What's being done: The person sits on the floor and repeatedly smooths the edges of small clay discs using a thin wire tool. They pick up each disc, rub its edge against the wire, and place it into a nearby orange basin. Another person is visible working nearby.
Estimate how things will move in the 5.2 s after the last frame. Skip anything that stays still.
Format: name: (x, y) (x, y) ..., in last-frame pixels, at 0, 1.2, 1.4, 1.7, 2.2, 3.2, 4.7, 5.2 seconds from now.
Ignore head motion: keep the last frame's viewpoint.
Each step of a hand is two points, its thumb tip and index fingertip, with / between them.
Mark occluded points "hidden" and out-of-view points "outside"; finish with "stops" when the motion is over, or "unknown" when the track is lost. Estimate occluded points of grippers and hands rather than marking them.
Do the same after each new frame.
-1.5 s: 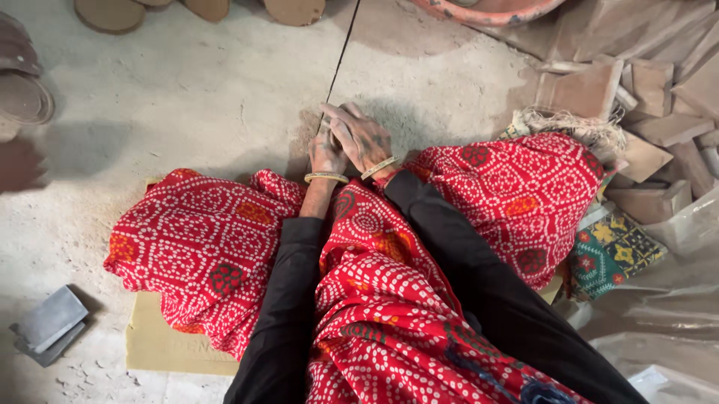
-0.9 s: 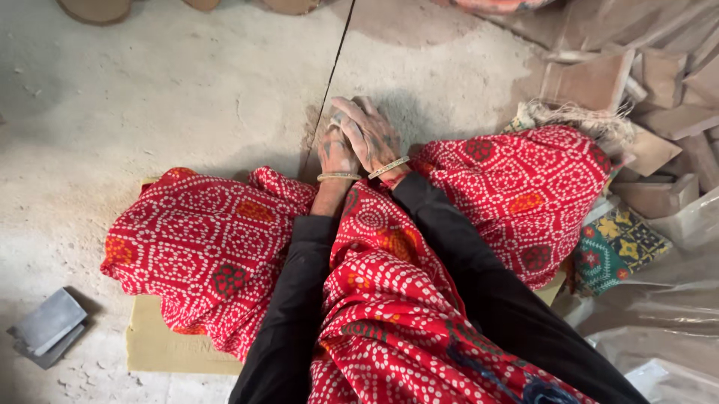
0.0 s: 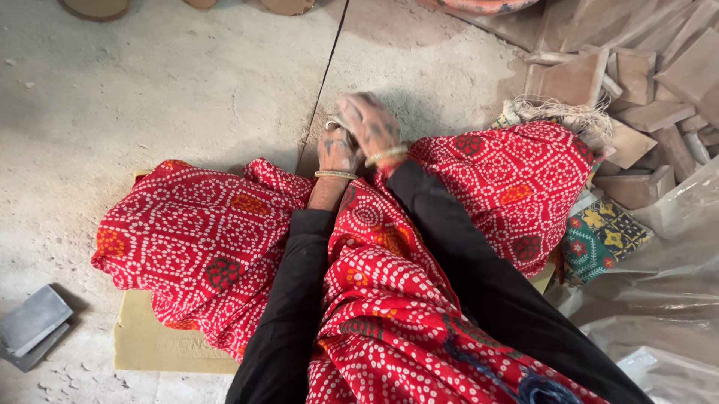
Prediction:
small stack of oval clay discs: hidden (349, 133) (351, 140) hidden hidden hidden (379, 109) (365, 135)
thin grey sanding pad: (336, 121) (343, 104) (346, 112) hidden hidden (333, 122) (377, 84) (359, 113)
left hand: (361, 136)/(355, 131) (354, 153)/(343, 142) (355, 157)/(343, 136) (360, 154)/(350, 124) (362, 142)/(353, 122) (358, 138)/(354, 120) (392, 119)/(379, 82) (371, 156)/(359, 114)
right hand: (343, 113)/(341, 95) (343, 109)/(340, 93) (354, 106)/(344, 92) (340, 126)/(332, 111) (336, 128)/(334, 113) (334, 136)/(340, 118) (374, 71)/(384, 76) (358, 93)/(368, 108)

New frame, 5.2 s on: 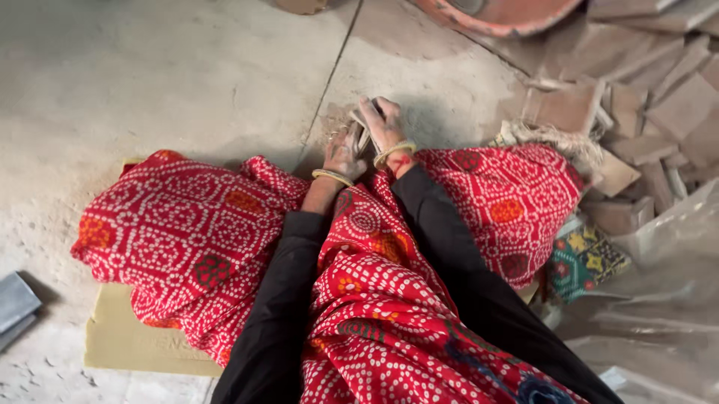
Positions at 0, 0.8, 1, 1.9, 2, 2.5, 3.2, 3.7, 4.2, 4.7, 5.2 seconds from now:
small stack of oval clay discs: (362, 139) (362, 142) (362, 143) (348, 145) (346, 145) (349, 148) (345, 151) (346, 150) (348, 148) (353, 138) (352, 139)
thin grey sanding pad: (358, 118) (347, 132) (363, 119) (334, 131) (344, 122) (341, 128) (337, 135) (344, 132) (342, 129) (354, 112) (337, 133)
left hand: (366, 161)/(357, 118) (364, 162)/(367, 143) (360, 167)/(358, 125) (354, 160)/(340, 139) (357, 158)/(346, 137) (361, 155)/(346, 140) (354, 164)/(342, 148) (359, 159)/(354, 127) (355, 154)/(360, 135) (363, 155)/(351, 125) (360, 147)/(357, 132)
right hand: (358, 98)/(368, 113) (355, 113)/(362, 116) (365, 101)/(365, 117) (345, 117)/(351, 116) (348, 104)/(352, 111) (351, 112)/(354, 106) (349, 113)/(353, 121) (352, 119)/(360, 120) (350, 110)/(358, 116) (355, 99)/(364, 100) (343, 110)/(354, 116)

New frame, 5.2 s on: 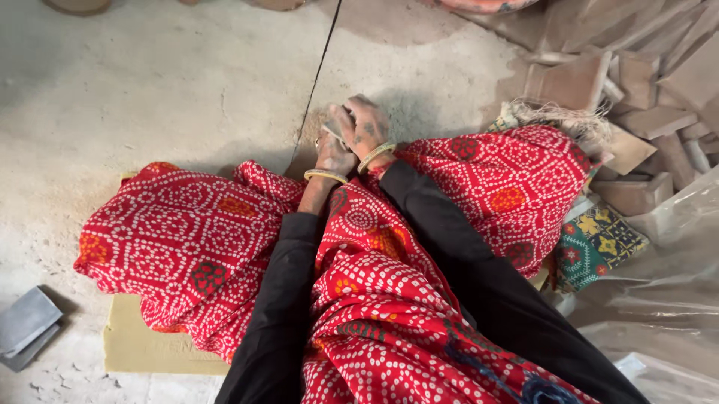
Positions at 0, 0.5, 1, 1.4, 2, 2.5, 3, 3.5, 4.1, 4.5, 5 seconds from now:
thin grey sanding pad: (333, 129) (339, 114) (333, 125) (343, 98) (333, 116) (335, 114) (338, 112) (336, 109) (336, 118) (341, 107) (345, 114)
left hand: (359, 140)/(355, 125) (354, 145)/(348, 118) (363, 132)/(356, 109) (353, 146)/(343, 104) (367, 136)/(354, 110) (361, 126)/(356, 111) (356, 139)/(356, 120) (355, 140)/(355, 110) (362, 141)/(361, 117) (360, 142)/(358, 121) (351, 153)/(348, 122)
right hand: (336, 105)/(348, 110) (341, 96)/(352, 99) (339, 105)/(348, 97) (342, 80)/(350, 88) (340, 95)/(350, 93) (331, 114)/(339, 99) (344, 95)/(347, 92) (339, 98)/(341, 91) (347, 97)/(346, 99) (344, 96)/(344, 94) (343, 101)/(345, 100)

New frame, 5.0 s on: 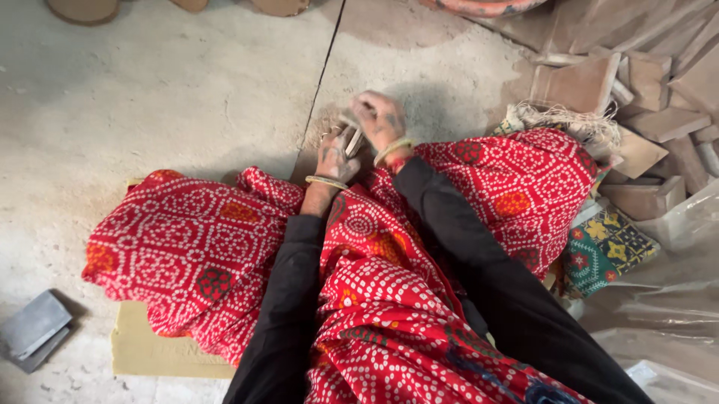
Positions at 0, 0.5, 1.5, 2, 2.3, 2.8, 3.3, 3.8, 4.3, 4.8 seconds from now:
small stack of oval clay discs: (354, 141) (355, 138) (349, 138) (347, 134) (345, 132) (344, 130) (318, 135) hidden hidden hidden
thin grey sanding pad: (349, 118) (360, 113) (351, 111) (323, 123) (342, 109) (339, 103) (337, 105) (336, 108) (334, 110) (331, 115)
left hand: (356, 156)/(352, 125) (356, 148)/(358, 124) (356, 147)/(349, 131) (334, 131)/(339, 119) (349, 137)/(352, 114) (354, 142)/(335, 137) (332, 141)/(323, 135) (350, 142)/(337, 104) (356, 134)/(357, 105) (366, 131)/(356, 100)
right hand: (347, 105)/(349, 104) (361, 98)/(361, 99) (352, 110)/(353, 102) (327, 128)/(328, 116) (354, 98)/(355, 98) (351, 95)/(349, 84) (328, 104)/(326, 99) (323, 109)/(330, 85) (341, 109)/(346, 94) (335, 112)/(341, 95)

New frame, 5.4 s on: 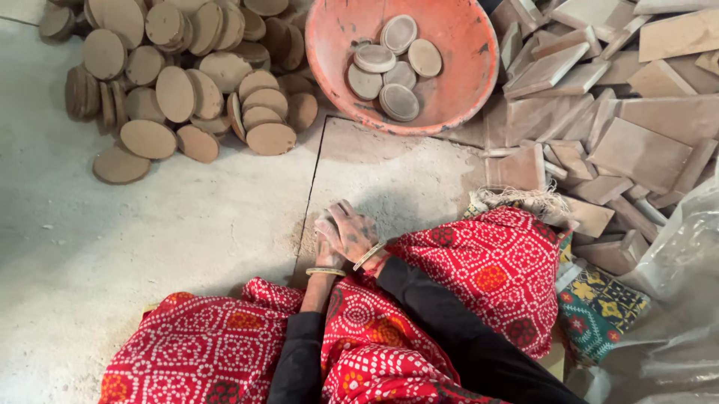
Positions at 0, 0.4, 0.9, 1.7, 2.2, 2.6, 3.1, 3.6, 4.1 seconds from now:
small stack of oval clay discs: hidden (346, 229) (346, 239) (342, 238) (341, 238) (342, 232) (338, 250) (338, 244) (339, 238)
thin grey sanding pad: (333, 214) (339, 207) (338, 219) (336, 217) (335, 216) (339, 210) (325, 233) (328, 225) (330, 218)
left hand: (355, 224)/(346, 204) (357, 237)/(349, 213) (349, 249)/(342, 222) (355, 242)/(343, 214) (352, 244)/(342, 221) (353, 240)/(344, 221) (348, 252)/(339, 238) (345, 220)/(338, 207) (349, 247)/(336, 230)
right hand: (321, 225)/(330, 211) (337, 194)/(338, 204) (332, 204)/(337, 208) (330, 226)/(335, 208) (339, 216)/(342, 206) (345, 199)/(343, 204) (329, 218)/(333, 215) (334, 211)/(338, 210) (336, 209)/(339, 214)

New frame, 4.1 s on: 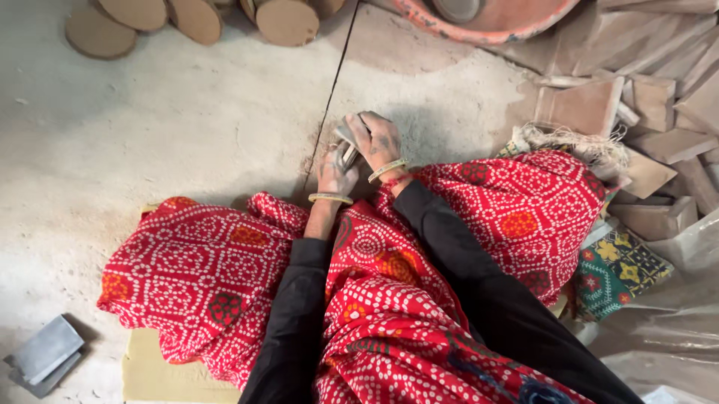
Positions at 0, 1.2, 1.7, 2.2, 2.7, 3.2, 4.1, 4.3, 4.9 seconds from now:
small stack of oval clay discs: (349, 155) (356, 151) (340, 159) (318, 142) (334, 133) (345, 136) (334, 141) stops
thin grey sanding pad: (345, 132) (371, 128) (339, 143) (368, 136) (355, 126) (354, 122) (330, 132) (357, 130) (361, 131)
left hand: (360, 166)/(347, 146) (368, 171)/(359, 135) (346, 173)/(341, 156) (320, 145)/(317, 127) (340, 143)/(339, 120) (349, 141)/(347, 118) (330, 153)/(331, 126) (335, 147)/(328, 122) (338, 146)/(335, 129)
right hand: (352, 123)/(355, 129) (372, 120)/(372, 123) (345, 135)/(351, 138) (369, 144)/(370, 126) (361, 132)/(364, 119) (363, 128)/(359, 118) (349, 137)/(338, 129) (362, 134)/(360, 122) (362, 133)/(362, 123)

